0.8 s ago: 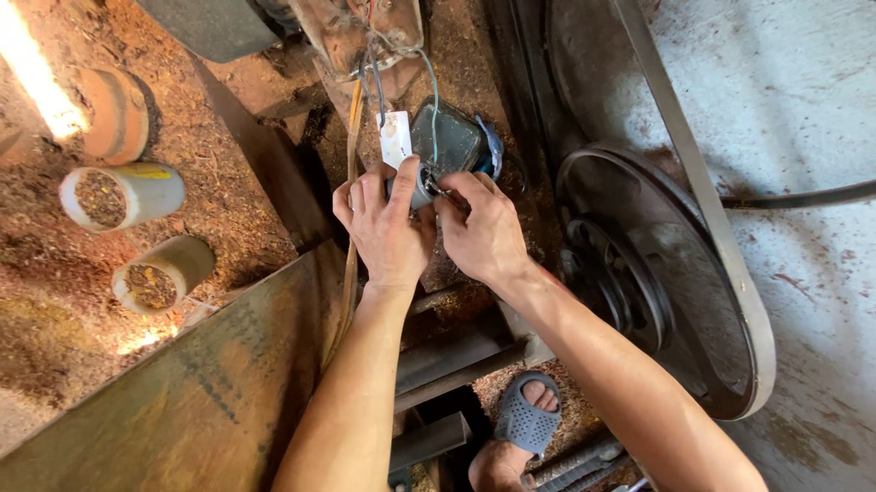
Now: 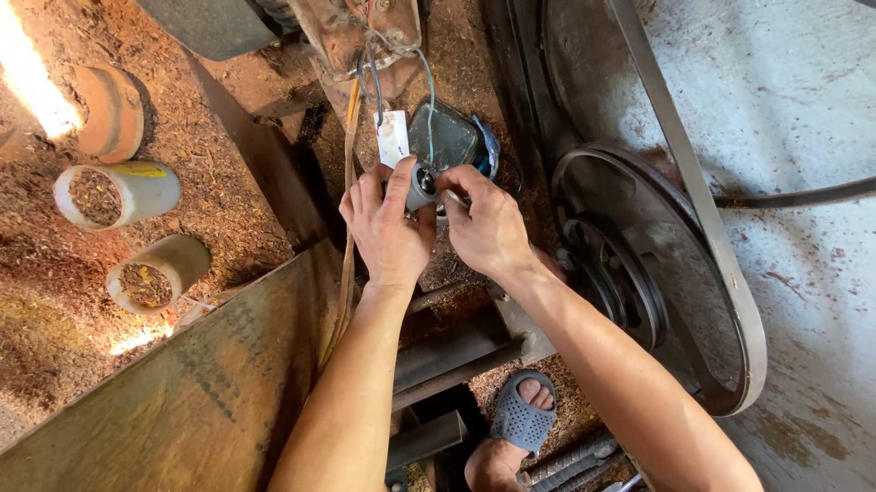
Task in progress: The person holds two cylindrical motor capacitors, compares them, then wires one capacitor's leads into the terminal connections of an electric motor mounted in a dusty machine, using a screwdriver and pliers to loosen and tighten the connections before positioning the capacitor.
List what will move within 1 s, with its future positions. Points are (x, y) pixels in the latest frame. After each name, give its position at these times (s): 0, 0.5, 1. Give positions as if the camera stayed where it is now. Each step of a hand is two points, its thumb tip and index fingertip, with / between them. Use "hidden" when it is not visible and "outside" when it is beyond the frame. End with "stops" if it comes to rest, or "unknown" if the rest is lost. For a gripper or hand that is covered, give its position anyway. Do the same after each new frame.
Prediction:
gray cylindrical capacitor: (418, 187) (382, 184) (352, 188)
red-handled screwdriver: (460, 201) (536, 225) (570, 267)
left hand: (425, 209)/(412, 158) (408, 193)/(369, 157) (382, 189)/(350, 170)
right hand: (446, 194)/(442, 181) (527, 127)/(522, 120) (572, 144)/(562, 133)

